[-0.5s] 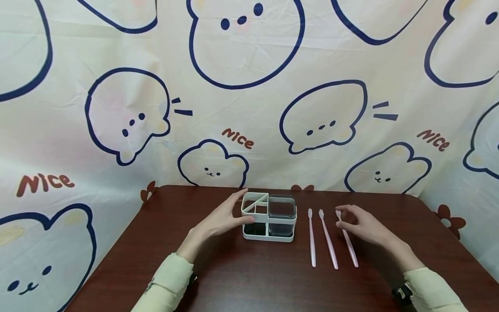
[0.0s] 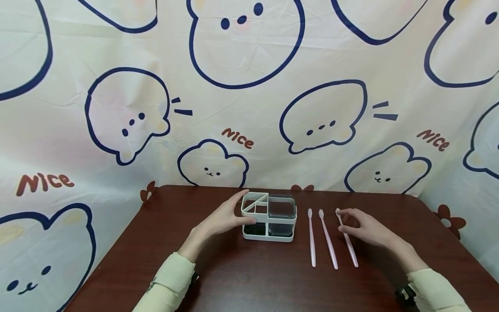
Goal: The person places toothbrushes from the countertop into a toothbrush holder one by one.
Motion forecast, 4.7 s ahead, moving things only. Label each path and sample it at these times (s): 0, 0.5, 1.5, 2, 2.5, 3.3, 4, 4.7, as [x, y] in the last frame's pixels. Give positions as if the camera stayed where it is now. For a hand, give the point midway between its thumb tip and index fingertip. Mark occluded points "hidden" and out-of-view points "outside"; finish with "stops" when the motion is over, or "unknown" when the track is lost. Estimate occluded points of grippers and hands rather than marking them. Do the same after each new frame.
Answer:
pink toothbrush: [347, 238] [347, 238] [347, 238] [347, 238] [347, 237] [348, 231] [341, 219] [326, 200]
right hand: [333, 219] [334, 222] [334, 226] [333, 230] [333, 231] [335, 225] [329, 211] [315, 193]

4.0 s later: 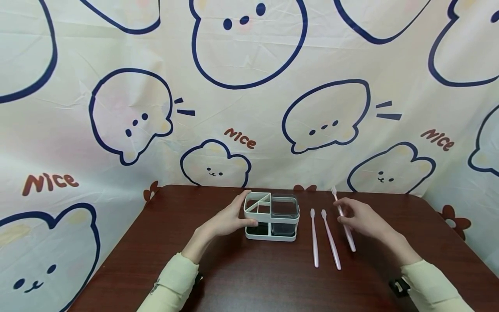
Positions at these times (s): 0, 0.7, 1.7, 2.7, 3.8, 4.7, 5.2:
pink toothbrush: [344, 219] [329, 200] [301, 176] [278, 171] [267, 183] [265, 199] [262, 205]
right hand: [331, 211] [317, 194] [293, 171] [271, 169] [259, 182] [257, 200] [257, 204]

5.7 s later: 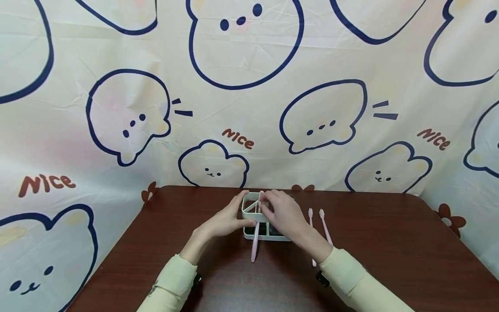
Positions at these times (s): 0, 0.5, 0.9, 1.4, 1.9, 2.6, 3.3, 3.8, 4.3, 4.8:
pink toothbrush: [257, 231] [262, 227] [262, 226] [258, 203] stops
right hand: [255, 204] [252, 197] [249, 196] [253, 181] [259, 183] [280, 187] [292, 194] [300, 200] [305, 209] [310, 217]

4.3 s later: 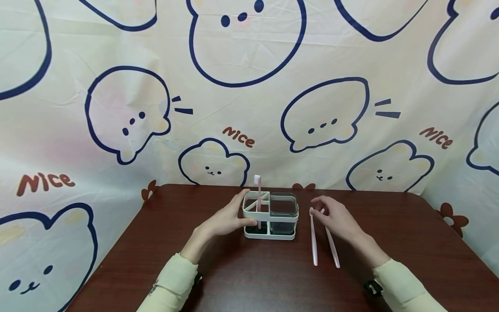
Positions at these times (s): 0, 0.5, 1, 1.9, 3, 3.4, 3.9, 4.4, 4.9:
pink toothbrush: [330, 238] [330, 238] [330, 238] [330, 238] [330, 237] [331, 236] [332, 234] [330, 226] [324, 212]
right hand: [306, 208] [311, 216] [313, 222] [317, 229] [318, 231] [318, 231] [320, 225] [317, 214] [311, 202]

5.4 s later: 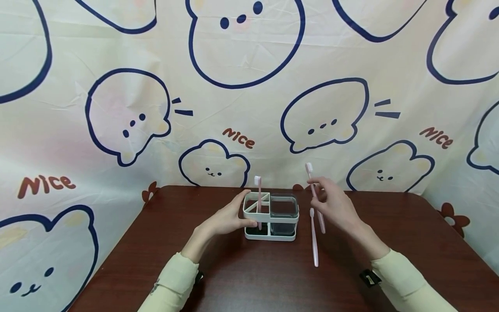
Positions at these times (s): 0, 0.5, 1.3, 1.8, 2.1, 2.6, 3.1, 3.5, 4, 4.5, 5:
pink toothbrush: [316, 198] [308, 186] [289, 177] [280, 174] [276, 174] [269, 179] [267, 185] [267, 189] [266, 197] [267, 202] [267, 202]
right hand: [305, 191] [299, 179] [282, 170] [273, 169] [268, 170] [261, 177] [259, 183] [257, 186] [257, 192] [259, 201] [263, 201]

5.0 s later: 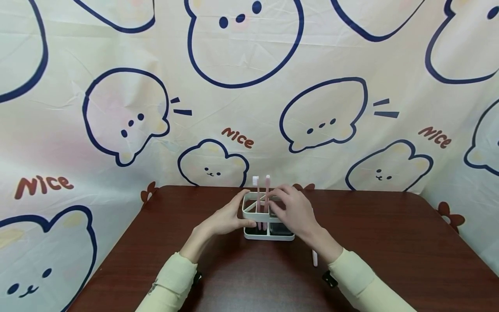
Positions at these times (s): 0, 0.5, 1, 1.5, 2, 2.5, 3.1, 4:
pink toothbrush: [315, 255] [315, 255] [315, 255] [315, 255] [315, 255] [315, 255] [313, 239] [315, 234]
right hand: [263, 201] [276, 197] [288, 197] [299, 204] [302, 215] [300, 222] stops

